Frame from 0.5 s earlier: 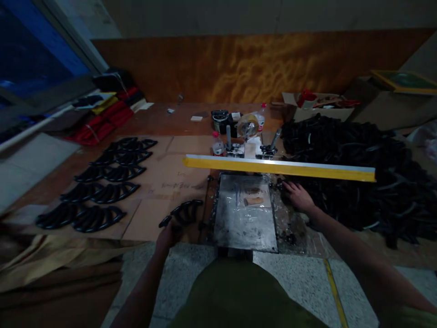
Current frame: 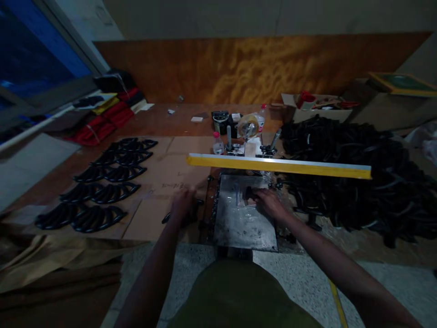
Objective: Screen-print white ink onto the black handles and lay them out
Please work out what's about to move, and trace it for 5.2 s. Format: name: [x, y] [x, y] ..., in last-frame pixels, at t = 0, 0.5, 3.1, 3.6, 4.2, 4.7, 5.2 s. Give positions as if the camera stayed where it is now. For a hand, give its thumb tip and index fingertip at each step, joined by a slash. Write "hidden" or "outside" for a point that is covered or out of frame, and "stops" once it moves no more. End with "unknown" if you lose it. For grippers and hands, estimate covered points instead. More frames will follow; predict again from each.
aluminium printing screen with green mesh: [263, 165] [254, 207] [265, 166] [265, 166] [252, 212] [248, 213] [249, 213]
small wooden squeegee: [250, 150] [250, 150] [250, 150] [250, 150] [250, 150] [244, 191] [248, 199]
curved black handle: [251, 193] hidden [163, 218] stops
curved black handle: hidden hidden [296, 193] [246, 194] hidden hidden hidden
left hand: [193, 189]/[194, 196] [207, 185]/[218, 186] [176, 220]/[173, 222] [193, 192]/[197, 192] [211, 196]/[217, 195] [219, 207]/[218, 201] [219, 206]/[218, 200]

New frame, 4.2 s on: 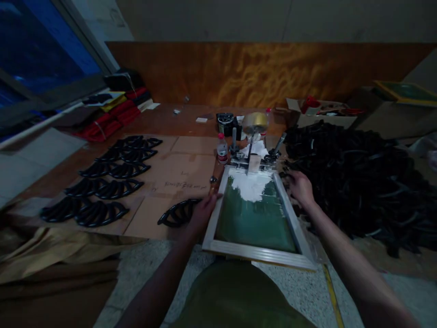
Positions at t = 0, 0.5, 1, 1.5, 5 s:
aluminium printing screen with green mesh: [255, 214] [250, 215] [251, 215] [262, 191] [266, 176]
small wooden squeegee: [254, 164] [251, 194] [254, 202] [253, 156] [253, 156]
clear plastic bottle with red cap: [222, 150] [222, 150] [222, 150] [222, 150] [216, 211]
left hand: [215, 196]/[221, 195] [222, 208]/[220, 202] [222, 207]/[221, 201] [212, 173]/[222, 175] [209, 221]/[211, 207]
right hand: [286, 179]/[282, 173] [258, 197]/[253, 196] [258, 203]/[251, 202] [283, 166]/[282, 166] [268, 203]/[263, 206]

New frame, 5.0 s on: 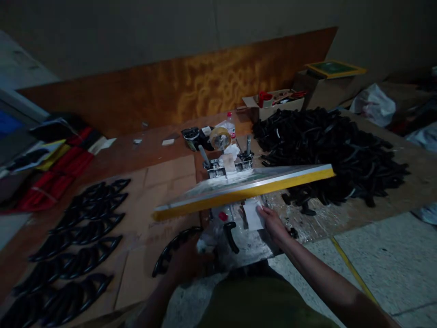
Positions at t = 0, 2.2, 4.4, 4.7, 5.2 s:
clear plastic bottle with red cap: [210, 237] [198, 168] stops
curved black handle: [230, 236] [230, 236] hidden [285, 203] hidden
curved black handle: hidden hidden hidden [270, 169] [237, 205]
left hand: [207, 252]/[204, 235] [214, 219]/[212, 219] [275, 215]/[271, 212] [285, 211]/[280, 205] [204, 207]/[204, 208]
right hand: [257, 208]/[254, 211] [258, 209]/[259, 215] [267, 179]/[262, 179] [273, 172]/[266, 167] [247, 207]/[238, 208]

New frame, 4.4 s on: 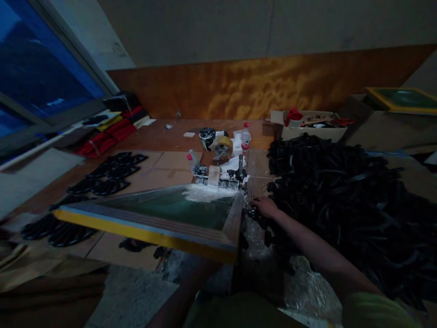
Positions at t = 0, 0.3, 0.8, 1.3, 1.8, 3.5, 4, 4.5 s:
aluminium printing screen with green mesh: [181, 214] [181, 214] [181, 214] [184, 242] [188, 248] [235, 193] stops
small wooden squeegee: [214, 176] [214, 176] [214, 176] [214, 176] [220, 197] [213, 176] stops
bunch of curved black handles: [137, 244] [137, 244] [137, 244] [137, 244] [137, 244] [137, 244] [129, 241] [130, 230]
curved black handle: hidden [261, 196] [209, 219] hidden hidden [209, 218] [159, 224] [169, 223]
left hand: [237, 252]/[236, 245] [247, 254]/[247, 244] [160, 211]/[165, 211] [148, 206]/[166, 210] [174, 233]/[179, 221] unknown
right hand: [255, 207]/[251, 203] [260, 202]/[256, 194] [215, 228]/[206, 223] [237, 213]/[235, 206] [213, 202]/[215, 200] [211, 228]/[210, 222] [143, 243]/[146, 238] [140, 239]/[146, 232]

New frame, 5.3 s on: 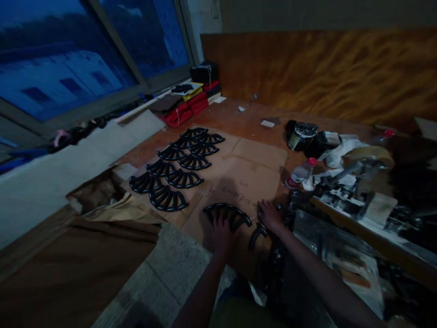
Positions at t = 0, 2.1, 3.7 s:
aluminium printing screen with green mesh: [382, 237] [382, 237] [351, 302]
small wooden squeegee: [379, 210] [379, 210] [377, 252]
bunch of curved black handles: [227, 215] [248, 147] [248, 147]
left hand: [236, 228]/[227, 218] [237, 225]/[233, 223] [307, 267]/[298, 247]
right hand: [262, 214]/[259, 204] [408, 316]/[400, 312] [377, 257]/[368, 250]

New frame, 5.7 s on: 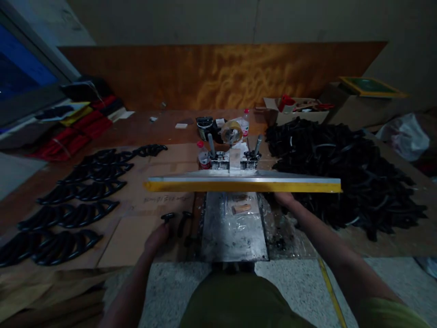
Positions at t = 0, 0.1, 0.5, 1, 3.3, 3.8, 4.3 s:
aluminium printing screen with green mesh: [240, 182] [240, 182] [240, 182] [239, 219] [242, 181] [242, 181] [236, 222]
curved black handle: hidden hidden [247, 194] hidden hidden hidden [160, 228]
right hand: [273, 190]/[270, 182] [275, 193]/[271, 186] [254, 200]/[249, 198] [264, 194]/[258, 189] [276, 196]/[269, 195] [248, 205]/[242, 201] [266, 187]/[261, 183]

